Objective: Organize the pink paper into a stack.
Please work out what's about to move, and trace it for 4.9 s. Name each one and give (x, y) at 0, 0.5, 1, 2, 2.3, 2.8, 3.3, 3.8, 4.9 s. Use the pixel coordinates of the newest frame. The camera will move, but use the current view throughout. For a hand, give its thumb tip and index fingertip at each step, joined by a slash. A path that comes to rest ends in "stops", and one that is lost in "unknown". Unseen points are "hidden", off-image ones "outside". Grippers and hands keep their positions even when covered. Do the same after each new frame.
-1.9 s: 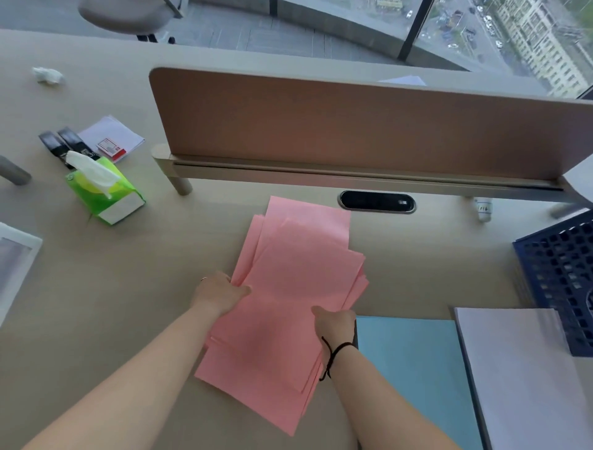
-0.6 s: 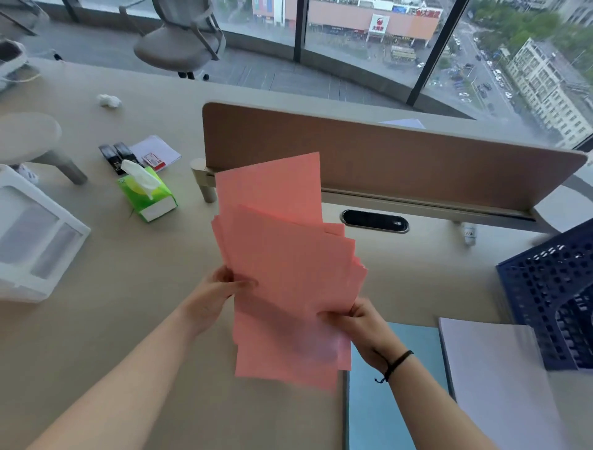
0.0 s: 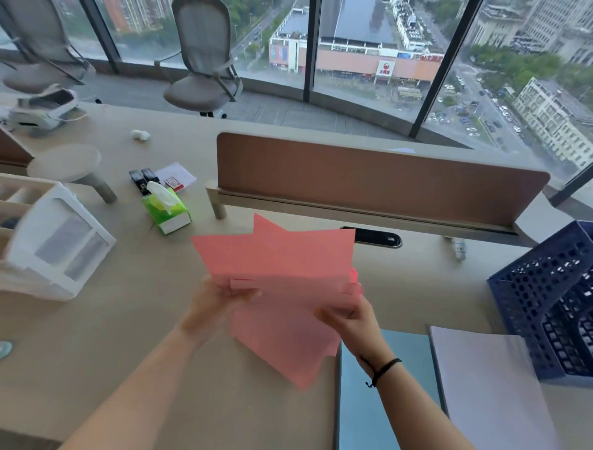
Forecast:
pink paper stack: (283, 292) (278, 275) (284, 267) (273, 260) (270, 258) (271, 266) (277, 292) (276, 304) (276, 342)
left hand: (261, 298)/(259, 279) (255, 280)/(249, 263) (256, 285)/(248, 273) (250, 280)/(250, 271) (241, 271)/(243, 268) (263, 287)/(255, 277) (228, 276)/(243, 278) (229, 271)/(238, 269) (251, 288)/(248, 307)
right hand: (316, 312)/(319, 298) (317, 292)/(313, 284) (325, 283)/(323, 280) (307, 282)/(307, 265) (307, 281)/(312, 265) (305, 295)/(308, 293) (324, 287)/(323, 300) (333, 291)/(327, 293) (301, 307)/(301, 313)

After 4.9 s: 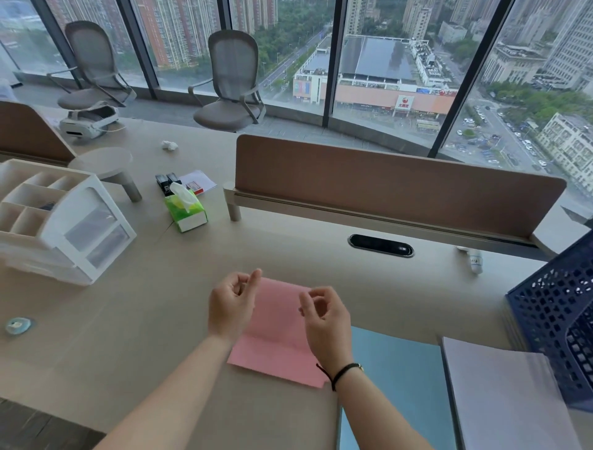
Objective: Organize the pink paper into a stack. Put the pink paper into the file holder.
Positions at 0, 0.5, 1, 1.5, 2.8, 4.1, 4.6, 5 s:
pink paper stack: (278, 327) (295, 305) (298, 302) (295, 305) (302, 267) (289, 321) (389, 331) outside
left hand: (257, 272)/(253, 291) (263, 319)/(257, 317) (276, 293)/(257, 304) (272, 299)/(249, 301) (257, 287)/(260, 283) (260, 340)/(262, 329) (359, 308)/(366, 312) (568, 313)/(585, 310)
right hand: (305, 294)/(305, 300) (322, 309)/(339, 307) (323, 303)/(327, 310) (316, 307)/(316, 301) (337, 311)/(329, 301) (315, 362)/(309, 359) (417, 367)/(410, 366) outside

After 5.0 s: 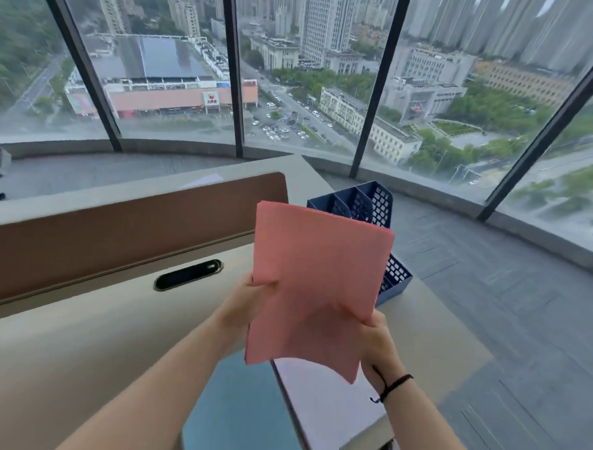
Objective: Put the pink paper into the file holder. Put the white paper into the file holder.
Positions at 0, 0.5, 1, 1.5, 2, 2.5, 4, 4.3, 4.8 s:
pink paper stack: (315, 286) (380, 234) (354, 240) (345, 256) (344, 270) stops
white paper stack: (329, 401) (329, 401) (329, 401) (329, 401) (323, 379) (319, 380) (338, 279) (392, 220) (399, 221)
left hand: (280, 292)/(289, 283) (345, 207)/(353, 203) (330, 206)/(328, 208) (329, 210)/(324, 195) (291, 325)/(277, 319) (282, 347)/(268, 328) (292, 279)/(299, 280) (338, 213)/(339, 213) (367, 196)/(363, 198)
right hand: (334, 315)/(334, 324) (391, 258)/(387, 264) (357, 267)/(357, 266) (359, 276)/(356, 274) (364, 314)/(371, 308) (340, 366)/(361, 358) (373, 291)/(369, 278) (435, 246)/(431, 241) (420, 247)/(417, 241)

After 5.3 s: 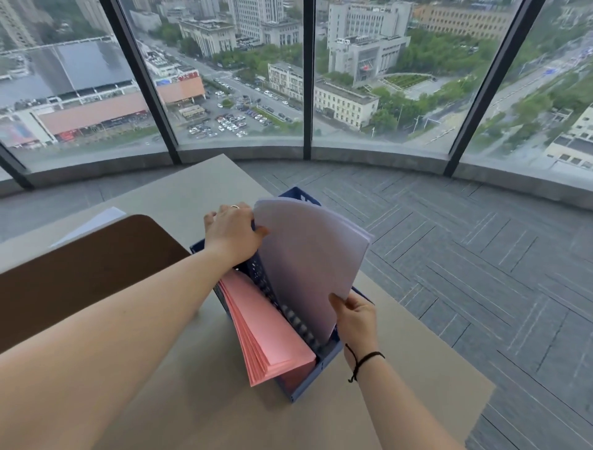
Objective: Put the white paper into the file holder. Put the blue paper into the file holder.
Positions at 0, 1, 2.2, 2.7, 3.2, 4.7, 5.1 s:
white paper stack: (310, 262) (302, 285) stops
left hand: (266, 225)/(254, 231) (207, 261)/(207, 249) outside outside outside outside outside
right hand: (330, 298)/(324, 299) (334, 326)/(332, 315) outside outside outside outside outside

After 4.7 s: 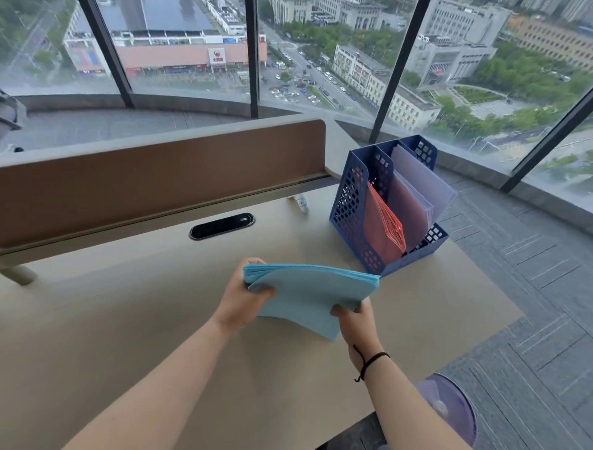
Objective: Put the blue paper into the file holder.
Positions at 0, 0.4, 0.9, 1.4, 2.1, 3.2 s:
blue paper stack: (310, 295) (312, 293) (472, 226) outside (480, 150) (464, 165)
left hand: (275, 291)/(268, 274) (268, 281)/(276, 271) (400, 191)/(405, 180) (500, 102)/(502, 100) (429, 140)/(425, 138) (422, 141)/(423, 132)
right hand: (334, 312)/(338, 288) (346, 312)/(340, 299) (494, 245)/(499, 226) outside (468, 188)/(474, 174) (452, 203)/(452, 200)

